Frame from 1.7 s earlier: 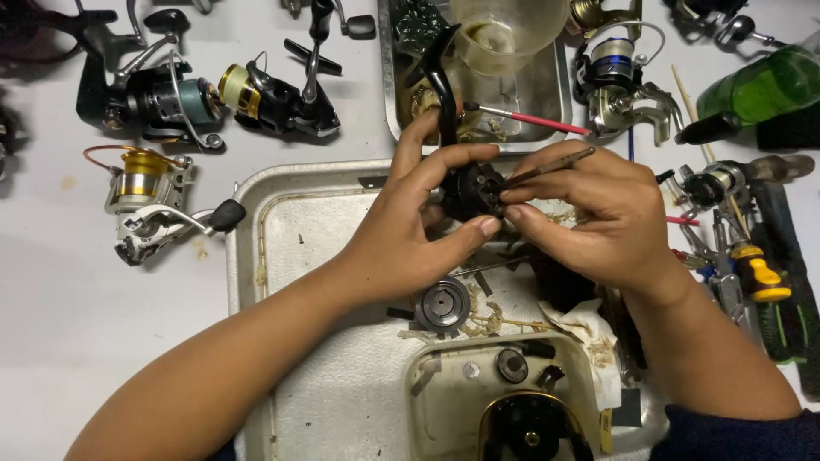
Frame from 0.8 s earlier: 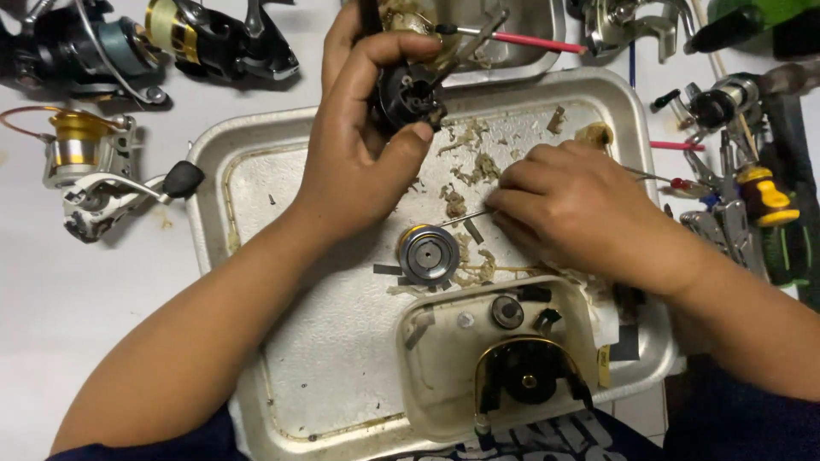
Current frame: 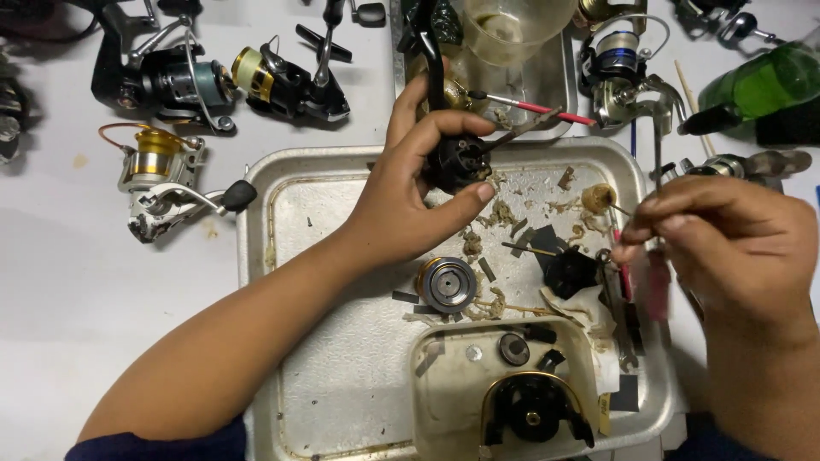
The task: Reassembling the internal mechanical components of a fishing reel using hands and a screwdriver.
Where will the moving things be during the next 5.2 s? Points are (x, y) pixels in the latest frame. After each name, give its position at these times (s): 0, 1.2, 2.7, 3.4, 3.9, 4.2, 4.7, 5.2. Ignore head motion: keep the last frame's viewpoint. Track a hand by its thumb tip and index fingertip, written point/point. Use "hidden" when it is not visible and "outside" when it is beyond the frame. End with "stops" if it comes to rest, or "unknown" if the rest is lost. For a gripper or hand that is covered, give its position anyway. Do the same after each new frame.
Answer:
black fishing reel body with shaft: (454, 156) (465, 171) (477, 193) (478, 194) (477, 192) (480, 193) (476, 187) (460, 194)
long screwdriver with translucent pink handle: (657, 237) (724, 245) (647, 266) (655, 267) (657, 269) (660, 257) (694, 229) (668, 172)
left hand: (487, 192)/(486, 132) (499, 207)/(500, 155) (501, 231)/(508, 180) (497, 235)/(507, 182) (503, 232)/(509, 178) (505, 234)/(510, 179) (505, 230)/(509, 174) (515, 222)/(504, 188)
right hand: (668, 221)/(651, 220) (623, 210)/(624, 211) (563, 241)/(554, 232) (571, 242)/(554, 239) (574, 241)/(565, 235) (577, 235)/(581, 231) (610, 217)/(603, 208) (607, 172)/(593, 168)

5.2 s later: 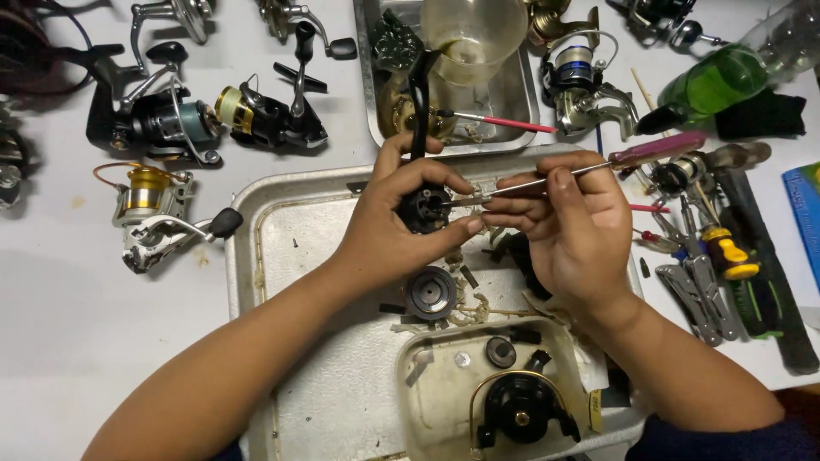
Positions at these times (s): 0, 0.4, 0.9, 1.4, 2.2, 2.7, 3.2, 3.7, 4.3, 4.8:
black fishing reel body with shaft: (425, 202) (425, 210) (423, 208) (432, 216) (449, 200) stops
long screwdriver with translucent pink handle: (597, 166) (585, 168) (635, 159) (521, 211) (548, 223) (545, 230) (552, 225) (550, 222) (545, 223) (542, 211)
left hand: (478, 225)/(465, 195) (470, 222)/(466, 206) (470, 218)/(463, 209) (468, 228)/(469, 214) (478, 233)/(471, 182) (480, 233)/(474, 183) (478, 230)/(471, 181) stops
right hand: (557, 172)/(546, 170) (551, 178)/(537, 173) (587, 177)/(579, 181) (485, 219)/(484, 214) (479, 223)/(480, 217) (487, 224)/(486, 222) (489, 222)/(489, 215) (486, 218)/(487, 210) (487, 215)/(487, 211) (486, 217)/(494, 223)

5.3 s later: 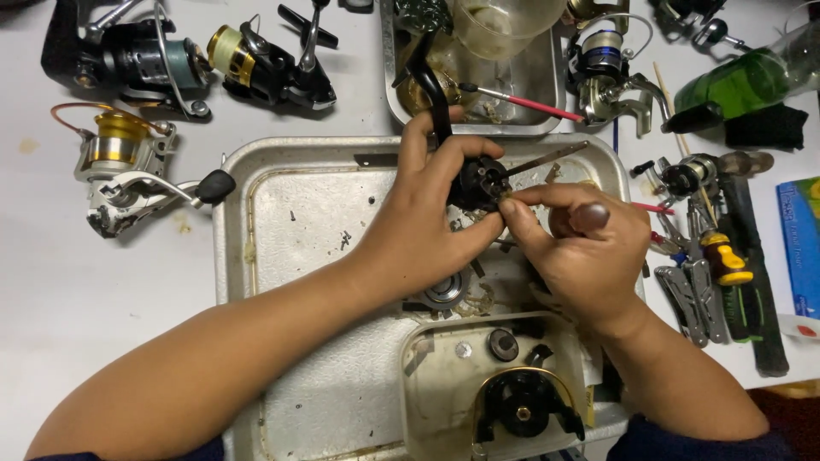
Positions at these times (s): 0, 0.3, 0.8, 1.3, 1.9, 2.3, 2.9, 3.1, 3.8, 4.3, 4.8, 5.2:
black fishing reel body with shaft: (477, 179) (474, 179) (468, 174) (469, 177) (459, 173) (458, 171) (463, 181) (466, 189) (476, 207) (479, 216) (479, 216) (483, 209)
long screwdriver with translucent pink handle: (578, 222) (542, 261) (498, 278) (527, 270) (521, 262) (518, 261) (691, 176) (699, 189) (652, 230) (650, 277) (612, 347) (597, 344)
left hand: (503, 222)/(498, 158) (503, 222)/(497, 158) (493, 213)/(492, 151) (490, 213)/(500, 152) (477, 205)/(483, 155) (463, 205)/(480, 161) (462, 204)/(491, 176) (467, 213)/(493, 182) (476, 232)/(507, 210) (471, 247)/(508, 219) (471, 248)/(512, 218) (484, 243)/(520, 206)
right hand: (508, 201)/(519, 197) (501, 210)/(512, 205) (512, 225)/(501, 193) (524, 235)/(507, 203) (512, 235)/(493, 200) (500, 241)/(486, 200) (664, 180)/(624, 164) (661, 192)/(635, 179) (558, 229)/(594, 225) (554, 262)/(592, 271) (550, 305)/(512, 265) (536, 298)/(513, 256)

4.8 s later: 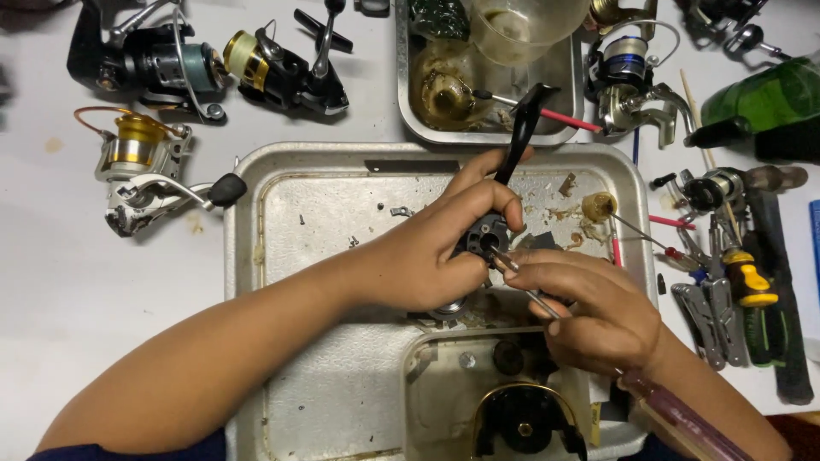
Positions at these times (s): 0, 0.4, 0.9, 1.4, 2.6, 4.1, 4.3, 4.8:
black fishing reel body with shaft: (484, 232) (487, 226) (485, 224) (489, 230) (486, 231) (481, 221) (478, 220) (475, 211)
long screwdriver with translucent pink handle: (618, 371) (602, 368) (636, 331) (612, 354) (626, 326) (602, 304) (586, 294) (594, 271)
left hand: (475, 264)/(517, 235) (488, 259)/(526, 224) (478, 251)/(513, 228) (474, 255)/(493, 229) (477, 259)/(550, 213) (478, 251)/(528, 178) (485, 250)/(527, 179) (472, 238)/(520, 173)
right hand: (555, 323)/(518, 280) (541, 315)/(519, 272) (548, 285)/(570, 307) (529, 305)/(534, 293) (546, 291)/(562, 307) (526, 277)/(539, 290) (520, 274)/(524, 278) (508, 266)/(531, 252)

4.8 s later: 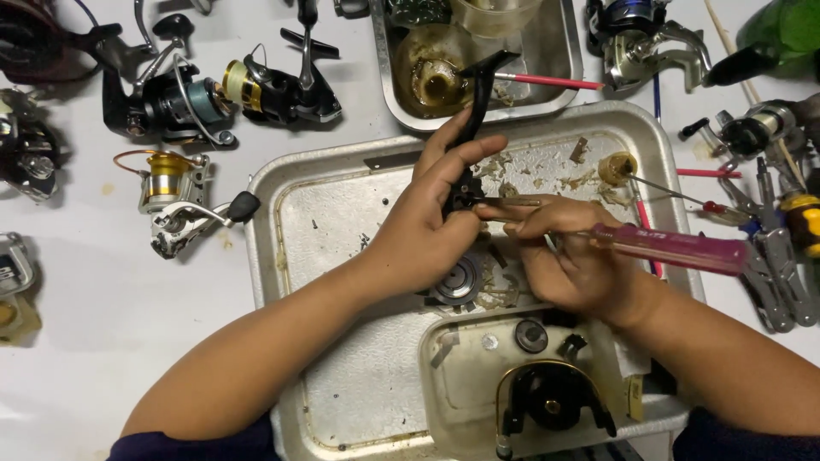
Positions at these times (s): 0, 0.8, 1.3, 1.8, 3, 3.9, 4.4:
black fishing reel body with shaft: (464, 191) (474, 197) (473, 200) (476, 199) (473, 206) stops
long screwdriver with translucent pink handle: (597, 236) (649, 239) (640, 271) (656, 254) (658, 233) (647, 204) (646, 207)
left hand: (466, 218)/(504, 146) (482, 238)/(521, 159) (478, 242)/(517, 163) (487, 239)/(523, 165) (492, 239)/(517, 201) (492, 235)/(529, 201) (490, 233)/(530, 200)
right hand: (511, 242)/(525, 224) (546, 232)/(567, 235) (542, 246)/(559, 260) (549, 235)/(566, 246) (550, 234)/(567, 234) (545, 225)/(569, 220) (548, 227)/(568, 222)

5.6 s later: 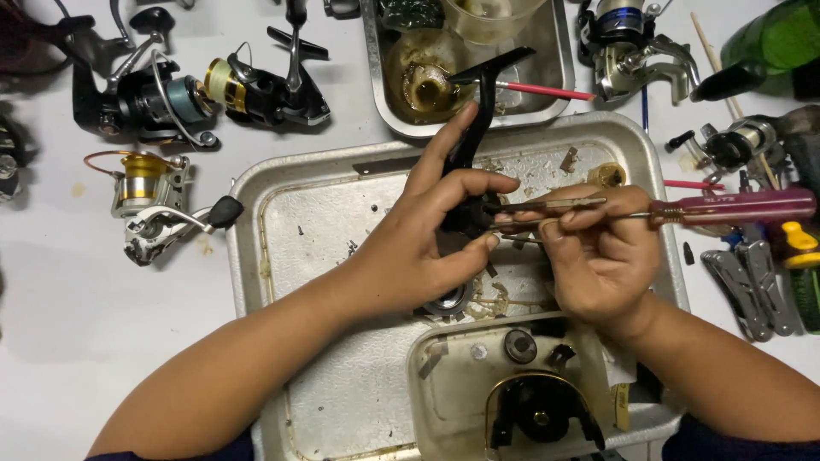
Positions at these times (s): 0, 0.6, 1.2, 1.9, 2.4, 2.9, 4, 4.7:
long screwdriver with translucent pink handle: (651, 214) (670, 223) (667, 218) (661, 207) (654, 218) (650, 228) (655, 216) (637, 227)
left hand: (492, 245)/(517, 191) (493, 248)/(504, 180) (495, 249)/(493, 184) (494, 242)/(488, 174) (494, 241)/(482, 177) (494, 238)/(488, 188) (497, 236)/(490, 185) (494, 227)/(496, 194)
right hand: (554, 225)/(578, 226) (572, 225)/(601, 226) (575, 224)/(602, 225) (569, 213)/(597, 208) (557, 221)/(587, 222) (546, 225)/(575, 231) (550, 224)/(574, 221) (537, 229)/(558, 228)

